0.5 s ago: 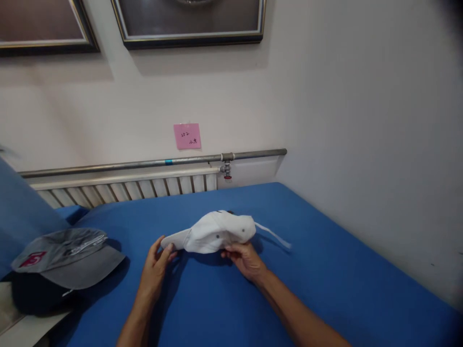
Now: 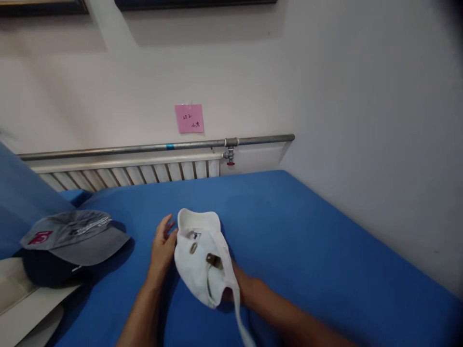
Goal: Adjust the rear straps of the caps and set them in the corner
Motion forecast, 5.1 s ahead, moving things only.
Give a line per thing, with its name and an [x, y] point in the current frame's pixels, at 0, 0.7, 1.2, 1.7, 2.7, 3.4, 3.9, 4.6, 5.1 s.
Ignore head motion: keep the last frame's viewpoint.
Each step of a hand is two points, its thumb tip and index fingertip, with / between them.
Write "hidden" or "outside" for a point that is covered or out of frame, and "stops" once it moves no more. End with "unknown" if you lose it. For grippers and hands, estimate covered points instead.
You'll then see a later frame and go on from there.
white baseball cap: [210, 233] [199, 262] [201, 269] [205, 273] [206, 272] [209, 278] stops
left hand: [178, 226]/[172, 214] [183, 277]/[188, 267] [177, 253]/[177, 256] [191, 262]/[189, 266] [192, 265]/[190, 269] [206, 269]/[204, 274] [208, 268]/[208, 268] [210, 270]/[205, 270] [211, 272]/[206, 270]

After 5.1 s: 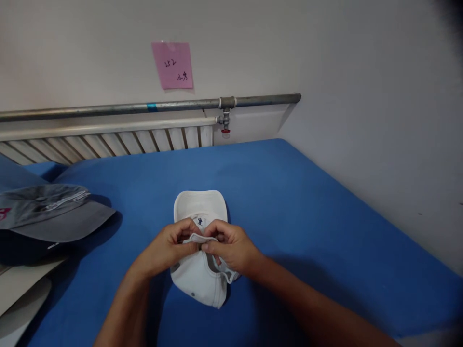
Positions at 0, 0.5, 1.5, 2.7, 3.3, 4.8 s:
white baseball cap: [201, 251] [201, 247] [202, 241] [203, 245] stops
left hand: [205, 244]/[199, 242] [206, 241]/[206, 230] [188, 230]/[190, 222] [190, 243]/[195, 231] [189, 242]/[194, 232] [191, 243]/[195, 236]
right hand: [202, 246]/[206, 240] [206, 234]/[212, 230] [211, 224]/[203, 232] [206, 243]/[206, 252] [205, 241]/[210, 251] [204, 247]/[207, 254]

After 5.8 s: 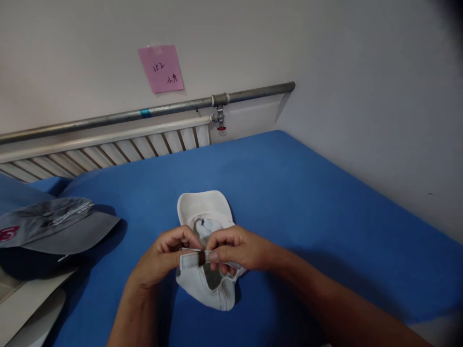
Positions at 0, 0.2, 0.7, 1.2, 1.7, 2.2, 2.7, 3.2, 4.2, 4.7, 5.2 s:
left hand: [197, 254]/[196, 249] [199, 251]/[196, 247] [204, 255]/[201, 248] [200, 244]/[193, 255] [206, 248]/[195, 256] [202, 251]/[190, 258] [202, 250]/[189, 256] [198, 247]/[192, 245] [197, 258]/[201, 249] [192, 244]/[200, 225] [200, 248]/[202, 225]
right hand: [208, 258]/[210, 260] [210, 258]/[212, 260] [209, 260]/[214, 261] [213, 251]/[219, 253] [209, 252]/[218, 260] [207, 250]/[218, 263] [206, 248]/[217, 260] [207, 240]/[212, 252] [214, 247]/[206, 248] [219, 245]/[212, 249] [207, 252]/[212, 252]

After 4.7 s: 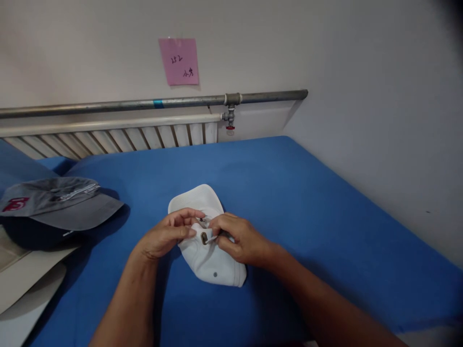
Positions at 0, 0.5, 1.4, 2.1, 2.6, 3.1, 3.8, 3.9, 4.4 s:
left hand: [196, 233]/[204, 217] [204, 237]/[207, 216] [209, 235]/[208, 218] [210, 235]/[210, 221] [205, 233]/[201, 220] [206, 236]/[202, 226] [215, 240]/[211, 242] [215, 242]/[211, 245] [207, 246]/[206, 248]
right hand: [221, 237]/[215, 239] [211, 241]/[215, 242] [212, 238]/[214, 242] [215, 235]/[214, 242] [218, 234]/[214, 229] [214, 238]/[217, 238] [216, 238]/[222, 240] [215, 238]/[221, 240] [233, 239]/[226, 226]

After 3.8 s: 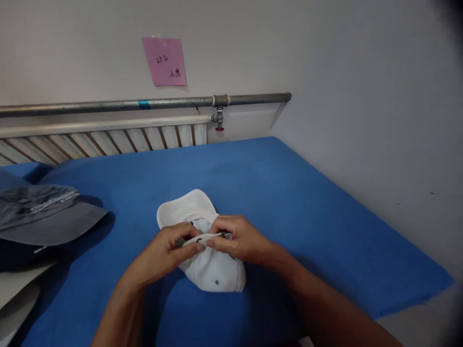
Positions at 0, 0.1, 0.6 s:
left hand: [206, 244]/[203, 246] [206, 246]/[202, 249] [198, 251]/[198, 253]
right hand: [207, 242]/[214, 244] [207, 243]/[212, 244] [224, 242]/[217, 229]

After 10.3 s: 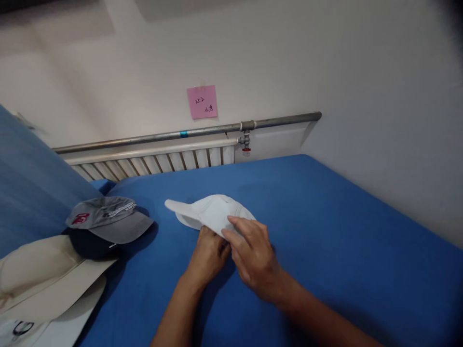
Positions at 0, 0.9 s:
white baseball cap: [213, 214] [228, 211]
left hand: [231, 238]/[233, 226] [215, 219]/[213, 216]
right hand: [237, 247]/[221, 232] [252, 219]/[248, 211]

